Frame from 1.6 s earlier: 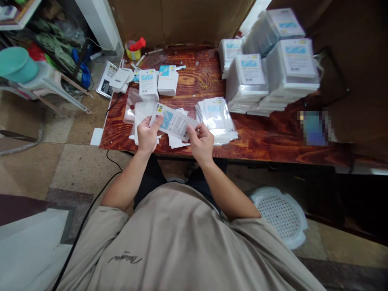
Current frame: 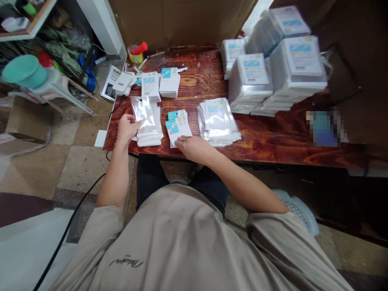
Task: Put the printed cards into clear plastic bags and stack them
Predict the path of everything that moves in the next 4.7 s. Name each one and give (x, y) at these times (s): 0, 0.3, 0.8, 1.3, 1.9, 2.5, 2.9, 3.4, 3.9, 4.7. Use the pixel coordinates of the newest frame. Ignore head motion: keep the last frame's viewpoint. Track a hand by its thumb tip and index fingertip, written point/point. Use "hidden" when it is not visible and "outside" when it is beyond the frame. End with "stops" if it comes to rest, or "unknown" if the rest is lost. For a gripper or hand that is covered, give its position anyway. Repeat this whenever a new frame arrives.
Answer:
printed card: (181, 129) (180, 129) (182, 137) (186, 132) (174, 131) (199, 116) (213, 112) stops
clear plastic bag: (144, 114) (147, 113) (148, 112) (149, 113) (147, 116) (199, 119) (215, 116) stops
clear plastic bag: hidden hidden hidden hidden hidden (148, 118) (145, 117) (140, 110) (142, 111) (143, 114)
left hand: (140, 123)/(136, 120) (144, 121)/(139, 116) (154, 112)/(152, 116) (161, 116)/(158, 119) (166, 125)/(162, 125) (163, 126)/(157, 125) (143, 124)/(138, 124) (138, 113)/(139, 116) (149, 110)/(146, 117) (164, 124)/(160, 126)
right hand: (181, 147)/(180, 147) (182, 145)/(180, 146) (199, 137)/(201, 141) (201, 135)/(202, 139) (186, 139)/(191, 147) (210, 124)/(212, 121) (184, 138)/(187, 132) (182, 147)/(180, 147) (193, 132)/(191, 133) (191, 132)/(189, 133)

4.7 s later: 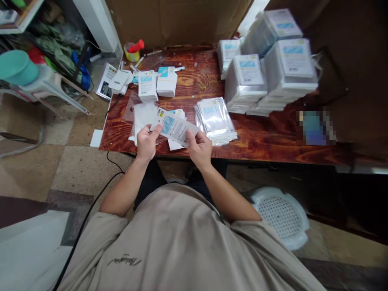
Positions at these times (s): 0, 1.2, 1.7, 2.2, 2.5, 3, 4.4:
printed card: (178, 128) (213, 111) (213, 111) (213, 111) (213, 111) (213, 111) hidden
clear plastic bag: (141, 113) (215, 115) (215, 115) (215, 115) (215, 115) (215, 115) hidden
printed card: hidden (175, 132) (178, 131) (192, 127) (181, 132) (171, 130) (212, 111)
clear plastic bag: hidden (142, 118) (134, 107) (134, 106) (145, 108) (153, 119) (213, 116)
left hand: (162, 123)/(158, 126) (141, 126)/(135, 126) (141, 115)/(137, 113) (145, 107)/(143, 113) (157, 111)/(154, 117) (169, 124)/(163, 123) (138, 112)/(138, 116)
right hand: (189, 132)/(187, 132) (182, 138)/(183, 130) (178, 148)/(178, 148) (201, 134)/(200, 135) (196, 130)/(198, 136) (183, 138)/(189, 143) (185, 143)/(183, 144)

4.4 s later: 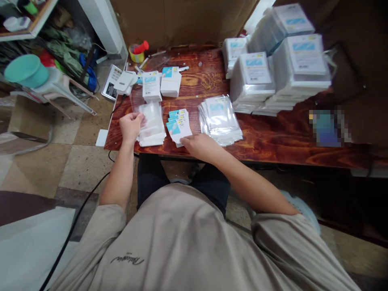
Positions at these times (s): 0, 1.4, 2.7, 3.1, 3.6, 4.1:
printed card: (181, 130) (179, 127) (170, 130) (201, 112) (218, 110) (218, 110)
clear plastic bag: (143, 109) (138, 116) (169, 130) (202, 116) (219, 114) (219, 114)
clear plastic bag: hidden hidden hidden hidden (148, 118) (140, 110)
left hand: (142, 112)/(142, 116) (163, 124)/(158, 127) (175, 135)/(175, 127) (159, 120)/(154, 122) (144, 122)/(139, 123) (149, 109)/(147, 115)
right hand: (188, 143)/(186, 144) (193, 132)/(190, 137) (180, 138)/(186, 140) (208, 123)/(211, 122) (182, 145)/(183, 136) (189, 143)/(188, 143)

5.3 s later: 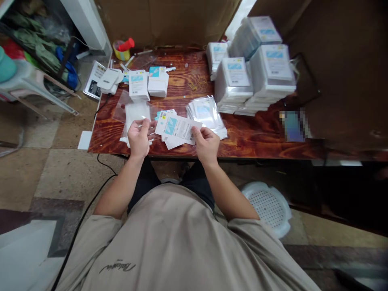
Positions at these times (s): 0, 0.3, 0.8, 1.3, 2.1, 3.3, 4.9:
printed card: (178, 128) (171, 133) (164, 123) (207, 111) (204, 109) (204, 109) hidden
clear plastic bag: (132, 113) (139, 117) (163, 122) (208, 115) (205, 113) (205, 113) hidden
printed card: hidden hidden hidden (171, 131) (171, 132) (176, 134) (203, 110)
clear plastic bag: hidden hidden hidden (137, 119) (119, 109) (128, 110) (205, 114)
left hand: (149, 117)/(146, 122) (155, 123)/(150, 125) (174, 135)/(171, 134) (144, 120)/(133, 117) (127, 114)/(128, 116) (155, 121)/(153, 126) (133, 122)/(125, 123)
right hand: (191, 127)/(192, 136) (180, 137)/(184, 145) (172, 139)/(180, 135) (215, 119)/(219, 118) (176, 147)/(175, 144) (193, 135)/(190, 138) (175, 139)/(176, 127)

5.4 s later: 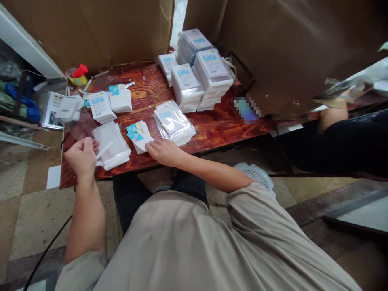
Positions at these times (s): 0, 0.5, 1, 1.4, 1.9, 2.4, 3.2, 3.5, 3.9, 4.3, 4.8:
printed card: (142, 138) (146, 151) (135, 150) (129, 142) (132, 148) (140, 137) (168, 118) stops
clear plastic bag: (86, 133) (102, 133) (104, 139) (128, 141) (127, 143) (141, 139) (170, 121) stops
clear plastic bag: hidden hidden hidden hidden hidden (105, 142) (88, 134) (96, 131) (91, 133) (96, 142) (92, 145)
left hand: (91, 138)/(94, 140) (116, 137)/(118, 141) (126, 145)/(126, 142) (137, 153)/(138, 152) (121, 140)/(122, 137) (136, 143)/(134, 143) (91, 141)/(96, 144) (103, 133)/(105, 139) (102, 137)/(104, 138) (102, 139)/(104, 141) (99, 139)/(102, 143)
right hand: (152, 150)/(150, 150) (158, 147)/(160, 152) (146, 161)/(148, 162) (140, 158)/(143, 156) (143, 158)/(148, 157) (156, 141)/(158, 135) (147, 154)/(149, 152) (149, 154)/(150, 153) (151, 156)/(151, 154) (148, 160)/(146, 149) (154, 145)/(152, 145)

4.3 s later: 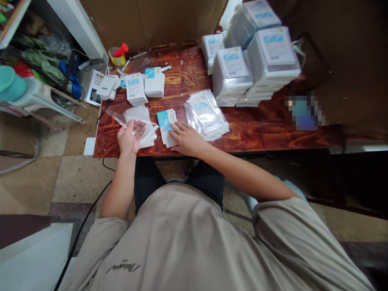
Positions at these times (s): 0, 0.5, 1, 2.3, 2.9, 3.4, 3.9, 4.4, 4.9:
printed card: (169, 128) (171, 124) (175, 135) (170, 127) (199, 108) stops
clear plastic bag: (129, 121) (125, 124) (129, 121) (170, 129) (201, 111) stops
printed card: hidden hidden hidden hidden (170, 131) (171, 131) (184, 134) (171, 133) (165, 137)
clear plastic bag: hidden hidden hidden (140, 124) (136, 124) (119, 116) (134, 119) stops
left hand: (133, 120)/(135, 123) (131, 120)/(133, 123) (148, 125)/(147, 128) (177, 147)/(172, 155) (135, 128)/(129, 129) (124, 122)/(125, 125) (141, 118)/(140, 125) (153, 123)/(150, 127) (149, 126)/(147, 128)
right hand: (172, 148)/(172, 138) (181, 134)/(179, 135) (189, 131)/(191, 138) (177, 139)/(179, 134) (181, 135)/(183, 125) (178, 146)/(177, 146) (194, 135)/(191, 138) (185, 136)/(183, 139) (171, 150)/(177, 156)

